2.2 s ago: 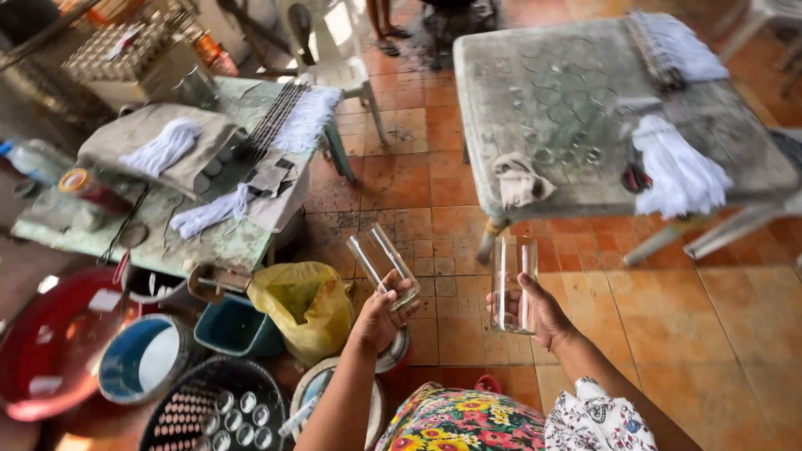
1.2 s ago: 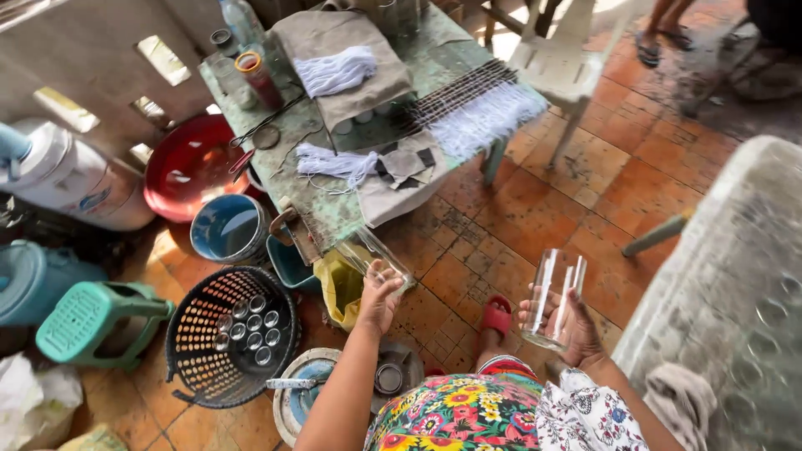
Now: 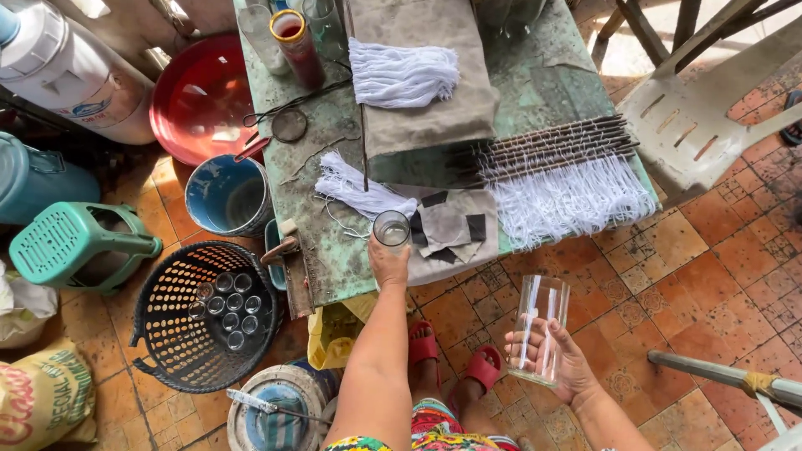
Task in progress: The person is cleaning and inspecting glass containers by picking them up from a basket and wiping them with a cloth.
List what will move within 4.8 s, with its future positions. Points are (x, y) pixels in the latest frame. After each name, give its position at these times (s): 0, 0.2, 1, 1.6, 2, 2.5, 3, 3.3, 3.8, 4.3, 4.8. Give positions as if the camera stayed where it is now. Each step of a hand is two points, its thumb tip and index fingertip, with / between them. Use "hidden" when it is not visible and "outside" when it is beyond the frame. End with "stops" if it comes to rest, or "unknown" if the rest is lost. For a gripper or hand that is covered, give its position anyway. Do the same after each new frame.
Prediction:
clear drinking glass: (539, 330) (530, 321) (530, 293) (527, 255) (523, 305) (548, 342) (553, 302) (521, 305) (515, 244) (512, 203) (577, 58)
beige and black wiping cloth: (449, 225) (449, 225) (476, 226) (500, 297) (506, 318) (519, 342) (554, 321) (530, 300) (509, 292) (473, 243) (476, 184)
left hand: (409, 243)/(370, 228) (401, 252)/(360, 235) (472, 235)/(462, 236) (524, 282)/(536, 264) (527, 281)/(542, 266) (527, 292)/(546, 279) (554, 327)/(541, 286) (536, 295)/(527, 263) (503, 277)/(501, 256) (472, 246)/(471, 225) (472, 183)/(458, 179)
right hand: (550, 321)/(520, 318) (542, 314)/(513, 310) (560, 285)/(526, 278) (503, 298)/(541, 253) (504, 368)/(553, 293) (531, 398)/(575, 317) (575, 346)/(569, 304) (570, 307)/(530, 300) (542, 256)/(522, 255) (541, 185)/(536, 177) (583, 36)/(604, 27)

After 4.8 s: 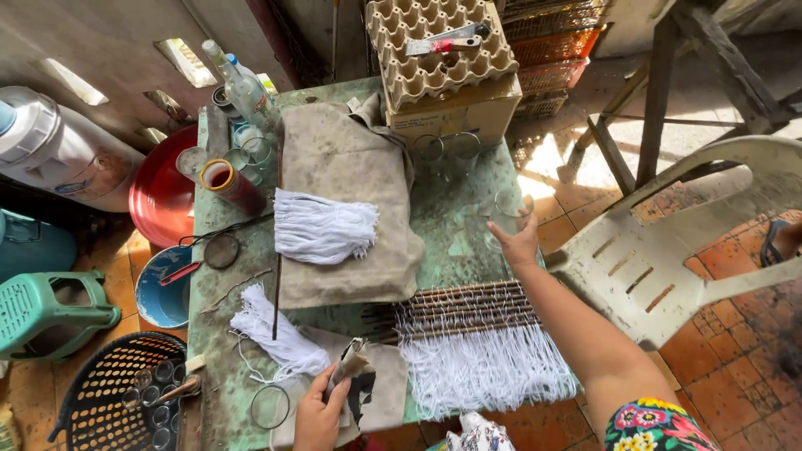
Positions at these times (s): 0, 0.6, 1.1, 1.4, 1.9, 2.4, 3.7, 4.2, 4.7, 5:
clear drinking glass: (273, 403) (273, 403) (273, 403) (273, 403) (273, 403) (272, 414) (435, 212) (423, 185) stops
clear drinking glass: (506, 215) (501, 154) stops
beige and black wiping cloth: (353, 376) (357, 368) (359, 368) (367, 374) (268, 445) outside (336, 405) (332, 421) (327, 416) (325, 397)
left hand: (344, 380)/(340, 363) (359, 361)/(349, 348) (363, 358)/(352, 346) (363, 367)/(354, 352) outside outside (314, 393)/(316, 395) (308, 405)/(308, 416) (307, 421)/(304, 407) (278, 443)/(260, 439)
right hand: (489, 220)/(517, 208) (486, 159)/(508, 143) (501, 187)/(536, 159) (500, 220)/(543, 203) (353, 388)/(369, 336) (258, 444)/(275, 394) (418, 227)/(445, 201) (408, 200)/(432, 178) (419, 237)/(459, 210) (386, 344)/(410, 294)

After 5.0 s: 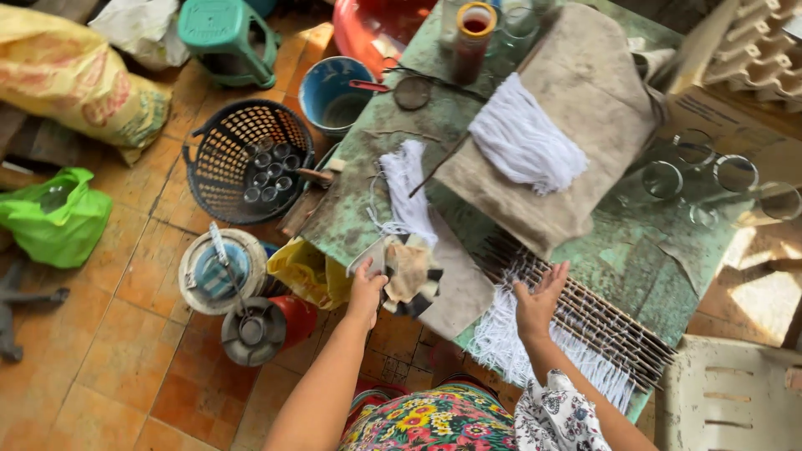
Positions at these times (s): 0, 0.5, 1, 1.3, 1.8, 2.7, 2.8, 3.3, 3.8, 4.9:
beige and black wiping cloth: (409, 273) (414, 256) (414, 256) (414, 256) (414, 256) (414, 256) (414, 256) (414, 256) (414, 256) hidden
clear drinking glass: (252, 194) (252, 194) (252, 194) (252, 194) (252, 194) (252, 194) (252, 194) (252, 194) (252, 194) (255, 173)
left hand: (385, 279)/(366, 263) (194, 440)/(197, 425) outside outside outside outside outside (18, 117)/(31, 115) (148, 144)/(155, 145) (243, 180)/(254, 178)
right hand: (514, 282)/(570, 262) (343, 362)/(355, 316) (304, 357)/(325, 319) (278, 336)/(294, 325) (124, 340)/(158, 321) (124, 317)/(154, 322) (123, 288)/(152, 294) (92, 238)/(124, 244) (120, 176)/(138, 181) (225, 182)/(237, 178)

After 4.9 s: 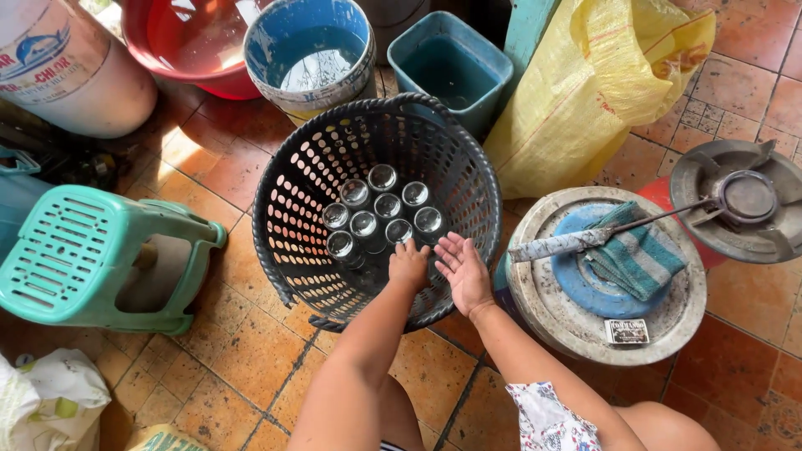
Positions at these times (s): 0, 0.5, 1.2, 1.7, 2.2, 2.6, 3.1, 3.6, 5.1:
clear drinking glass: (412, 257) (458, 229) (477, 311) (487, 309) (498, 265) (465, 271) (484, 262) (551, 265) hidden
clear drinking glass: (427, 220) (427, 220) (428, 227) (429, 234) (411, 210) (422, 229) (426, 228) (473, 223) hidden
clear drinking glass: (399, 232) (399, 232) (399, 232) (399, 232) (399, 232) (399, 232) (397, 233) (395, 233) outside
left hand: (426, 274)/(426, 253) (412, 233)/(424, 231) (433, 240)/(438, 214) (437, 245)/(447, 221) (375, 205)/(366, 203) (394, 218)/(385, 200) (384, 211)/(398, 196) (406, 243)/(418, 234) unknown
right hand: (469, 239)/(452, 232) (445, 232)/(439, 231) (500, 319)/(451, 291) (506, 322)/(462, 284) (501, 295)/(482, 226) (461, 312)/(458, 228) (474, 298)/(464, 245) (561, 285)/(524, 234) unknown

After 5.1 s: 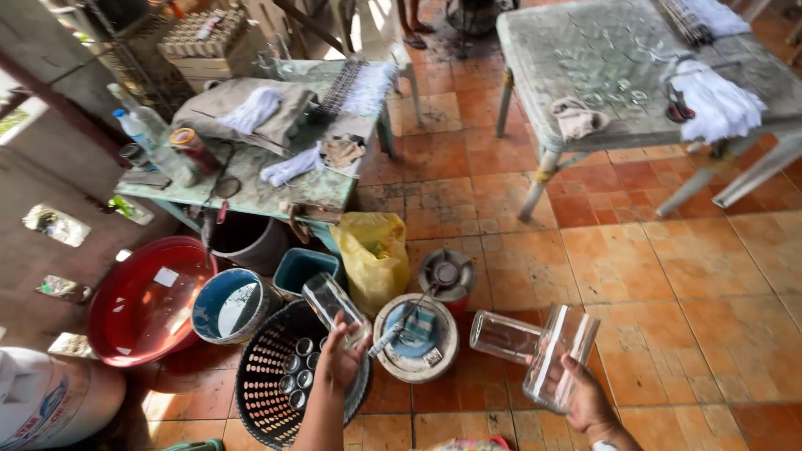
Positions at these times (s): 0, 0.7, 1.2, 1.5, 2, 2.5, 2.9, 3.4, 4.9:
clear drinking glass: (560, 357) (591, 230) (604, 141) (581, 99) (508, 67) (452, 46) (408, 34) (378, 50) (394, 36)
clear drinking glass: (506, 338) (533, 221) (554, 151) (539, 119) (475, 90) (431, 72) (395, 59) (368, 74) (345, 111)
clear drinking glass: (335, 309) (397, 212) (439, 156) (429, 155) (383, 148) (369, 138) (342, 153) (311, 170) (307, 166)
left hand: (346, 327)/(343, 313) (393, 230)/(398, 212) (436, 161)/(442, 164) (428, 156)/(429, 161) (384, 150)/(386, 155) (371, 138)/(370, 148) (348, 144)/(342, 170) (323, 168)/(309, 191) (355, 108)/(333, 112)
right hand: (565, 358)/(542, 340) (601, 227)/(571, 225) (612, 135)/(586, 145) (586, 91)/(564, 108) (512, 57)/(494, 80) (451, 39)/(448, 52) (407, 30)/(402, 44) (377, 47)/(373, 61) (393, 32)/(387, 47)

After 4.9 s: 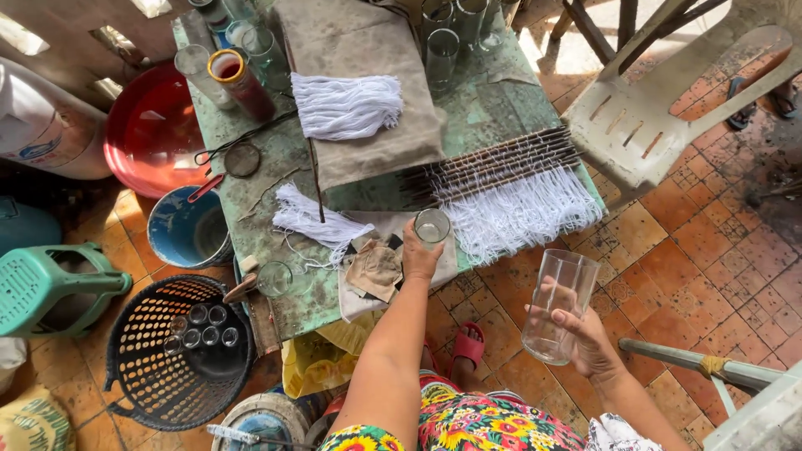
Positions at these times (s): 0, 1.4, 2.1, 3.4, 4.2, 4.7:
beige and black wiping cloth: (375, 267) (427, 358) (334, 423) (346, 308) (355, 317) (361, 323)
clear drinking glass: (559, 306) (438, 322) outside (540, 75) (488, 32) (489, 24)
left hand: (443, 242)/(414, 218) (434, 374)/(408, 347) (333, 448)/(281, 430) (317, 296)/(315, 287) unknown
right hand: (554, 316)/(544, 282) (436, 301)/(406, 307) (349, 423)/(329, 396) (514, 103)/(534, 72) (469, 61)/(492, 36) (490, 114)/(518, 69)

